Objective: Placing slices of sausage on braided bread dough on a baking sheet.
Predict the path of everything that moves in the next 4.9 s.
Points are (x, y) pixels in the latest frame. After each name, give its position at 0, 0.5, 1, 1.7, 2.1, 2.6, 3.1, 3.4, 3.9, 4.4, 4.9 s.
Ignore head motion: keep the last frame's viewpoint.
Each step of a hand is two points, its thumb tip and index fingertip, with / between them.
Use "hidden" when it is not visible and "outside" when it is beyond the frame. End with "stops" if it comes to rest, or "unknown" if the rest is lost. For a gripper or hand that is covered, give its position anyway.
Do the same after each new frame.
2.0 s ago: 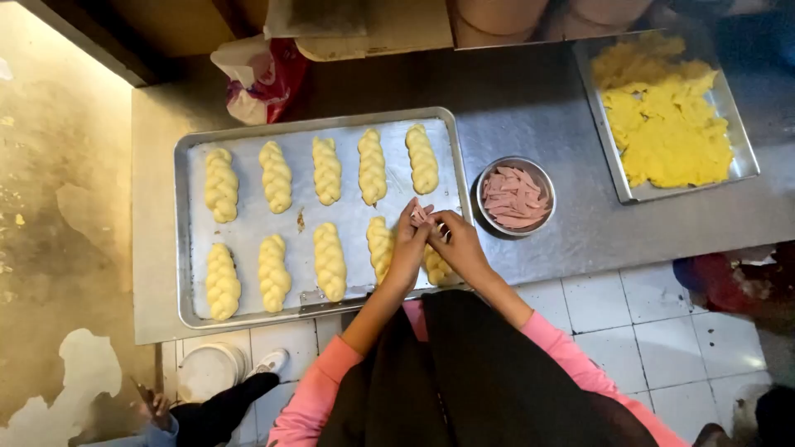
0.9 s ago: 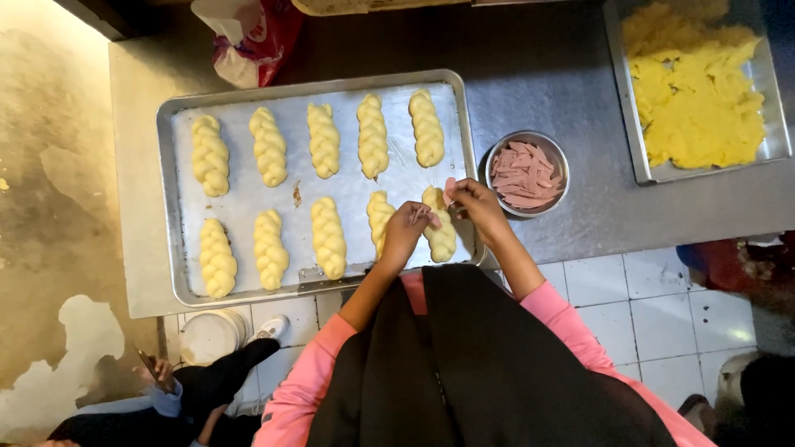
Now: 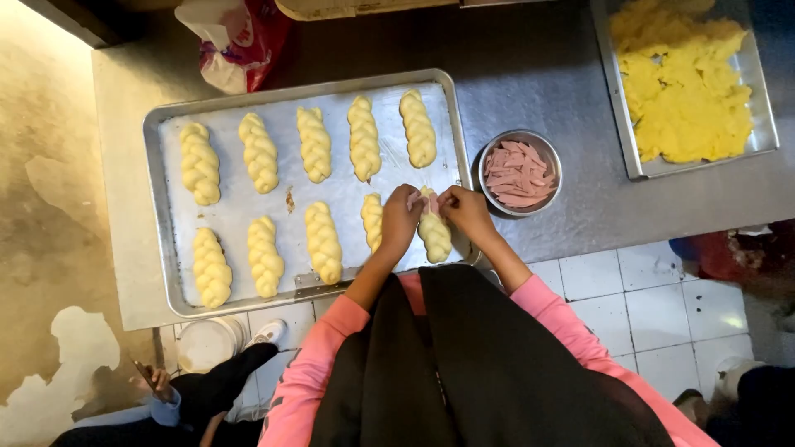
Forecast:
handful of pink sausage slices: (414, 201) (399, 221) (405, 228) (412, 237) (420, 242) (411, 254) (411, 251) (416, 241) (421, 238) (422, 232) (408, 236)
left hand: (423, 199)/(415, 195) (396, 214)/(399, 198) (403, 229)/(405, 201) (408, 234)/(404, 221) (423, 237)/(420, 228) (412, 237)/(417, 233) (404, 238)/(412, 224) (414, 241)/(411, 217) (413, 232)/(415, 218) (420, 226)/(422, 214) (404, 235)/(404, 217)
right hand: (442, 206)/(442, 201) (432, 216)/(436, 207) (414, 225)/(423, 222) (444, 228)/(448, 228) (433, 238)/(435, 240) (434, 232)/(441, 231) (434, 230)/(444, 230) (430, 229)/(436, 229) (423, 234)/(431, 224) (442, 214)/(441, 214) (446, 232)/(450, 228)

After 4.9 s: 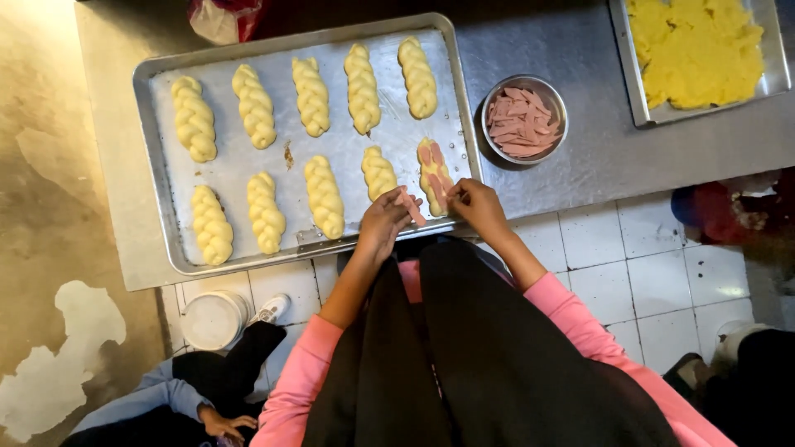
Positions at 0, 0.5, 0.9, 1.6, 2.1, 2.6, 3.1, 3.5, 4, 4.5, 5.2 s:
handful of pink sausage slices: (410, 206) (393, 192) (379, 178) (378, 173) hidden hidden hidden hidden hidden hidden hidden
handful of pink sausage slices: hidden hidden hidden hidden hidden hidden hidden (526, 115) (546, 114) (439, 163) (376, 194)
left hand: (406, 205)/(405, 188) (385, 192)/(386, 179) (373, 176)/(371, 164) (373, 171)/(372, 163) (373, 187)/(378, 180) (387, 200)/(389, 197) (388, 192)/(386, 180) (386, 191)/(384, 182) (382, 175)/(385, 165) (410, 146)/(432, 139) (362, 196)/(374, 185)
right hand: (449, 201)/(453, 197) (404, 199)/(404, 191) (389, 181)/(385, 178) (402, 183)/(396, 171) (413, 178)/(411, 165) (519, 127)/(519, 117) (509, 148)/(503, 116) (506, 131)/(511, 114) (554, 103)/(556, 102) (443, 151)/(441, 154) (385, 193)/(377, 169)

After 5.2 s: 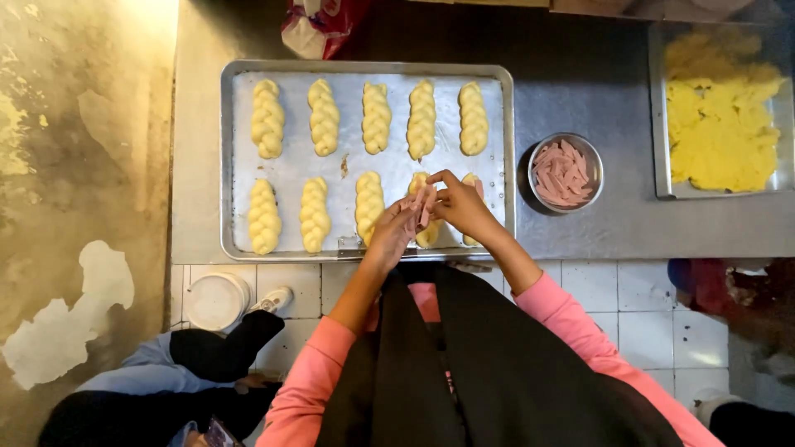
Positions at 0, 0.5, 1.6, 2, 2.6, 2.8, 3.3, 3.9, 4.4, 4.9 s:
handful of pink sausage slices: (421, 206) (379, 215) (392, 230) (394, 233) (394, 227) (391, 227) (394, 220) (331, 218) (337, 211) (340, 208)
left hand: (409, 206)/(420, 197) (373, 209)/(380, 205) (396, 223)/(400, 223) (392, 220)/(405, 219) (395, 219)/(401, 218) (391, 219)/(401, 214) (391, 214)/(403, 218) (320, 205)/(332, 200) (313, 200)/(338, 190) (325, 199)/(340, 188)
right hand: (433, 206)/(429, 183) (431, 230)/(432, 227) (406, 220)/(404, 220) (407, 223)/(406, 218) (429, 209)/(430, 198) (433, 214)/(430, 205) (413, 207)/(416, 203) (361, 184)/(361, 184) (344, 199)/(346, 196) (352, 198)/(354, 201)

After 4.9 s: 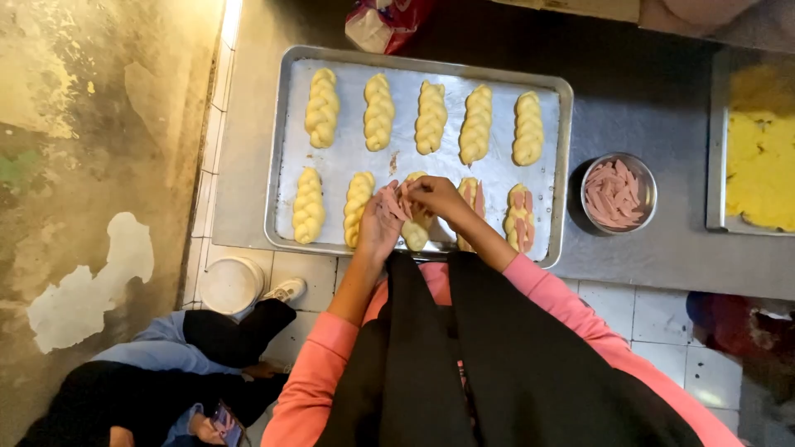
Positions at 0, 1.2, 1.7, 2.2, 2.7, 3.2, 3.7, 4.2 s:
handful of pink sausage slices: (393, 202) (407, 192) (407, 190) (409, 192) (397, 191) (394, 217) stops
pink sausage slice: hidden (424, 198) (425, 186) (426, 190) (424, 182) stops
left hand: (380, 192)/(395, 182) (415, 190)/(403, 186) (413, 193)/(408, 184) (414, 197)/(411, 186) (409, 191)/(405, 185) (391, 201)/(401, 201) (384, 204)/(396, 205) (382, 207)/(398, 201)
right hand: (410, 194)/(410, 197) (425, 192)/(427, 187) (416, 196)/(429, 198) (424, 202)/(426, 194) (425, 214)/(421, 214) (428, 216)/(426, 219) (428, 208)/(426, 207) (427, 198)/(425, 192)

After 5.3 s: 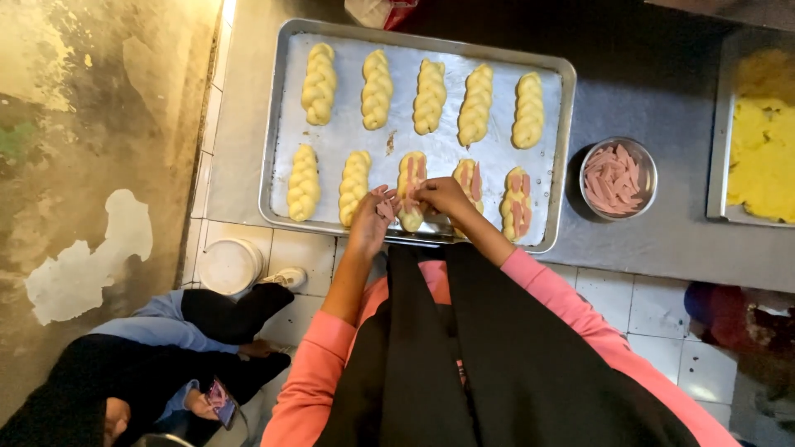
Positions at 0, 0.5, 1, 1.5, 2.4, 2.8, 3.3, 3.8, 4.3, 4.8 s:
handful of pink sausage slices: (386, 207) (387, 202) (396, 197) (393, 200) hidden hidden (396, 205) (405, 208) (396, 216) (393, 210)
left hand: (376, 192)/(386, 186) (396, 197)/(399, 196) (407, 197)/(404, 200) (404, 201)/(397, 205) (385, 208)/(385, 208) (395, 207)/(390, 206) (405, 204)/(394, 212) (415, 211)/(416, 216) (393, 203)/(400, 201) (388, 201)/(400, 193)
right hand: (414, 193)/(418, 201) (426, 183)/(424, 186) (416, 200)/(429, 201) (414, 198)/(429, 201) (441, 188)/(435, 196) (426, 214)/(428, 212) (418, 213)/(426, 217) (424, 208)/(423, 210) (424, 191)/(431, 191) (425, 203)/(433, 198)

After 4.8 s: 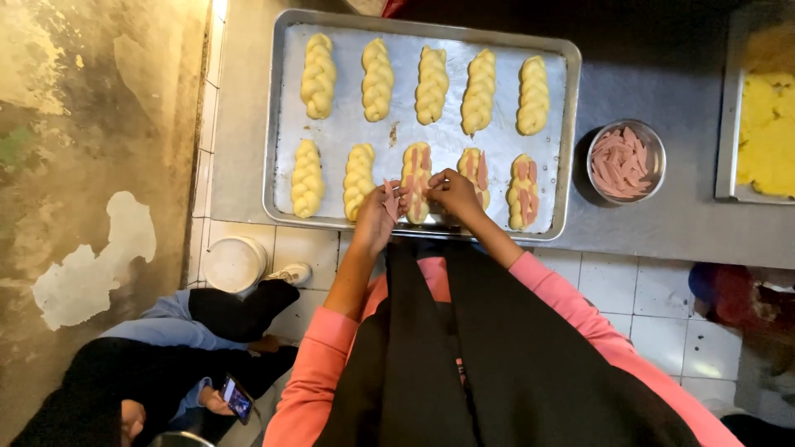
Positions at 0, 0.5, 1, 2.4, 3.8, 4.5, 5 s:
handful of pink sausage slices: (393, 201) (394, 194) (355, 202) (309, 188) (334, 179) (332, 172) (334, 169)
left hand: (387, 192)/(399, 184) (388, 189)/(395, 179) (346, 198)/(352, 189) (304, 173)/(314, 174) (340, 184)/(342, 180) (340, 174)/(336, 166) (344, 173)/(335, 166)
right hand: (425, 193)/(433, 188) (413, 195)/(419, 190) (387, 195)/(386, 195) (395, 194)/(400, 191) (344, 160)/(348, 159) (335, 164)/(343, 157) (354, 157)/(353, 156)

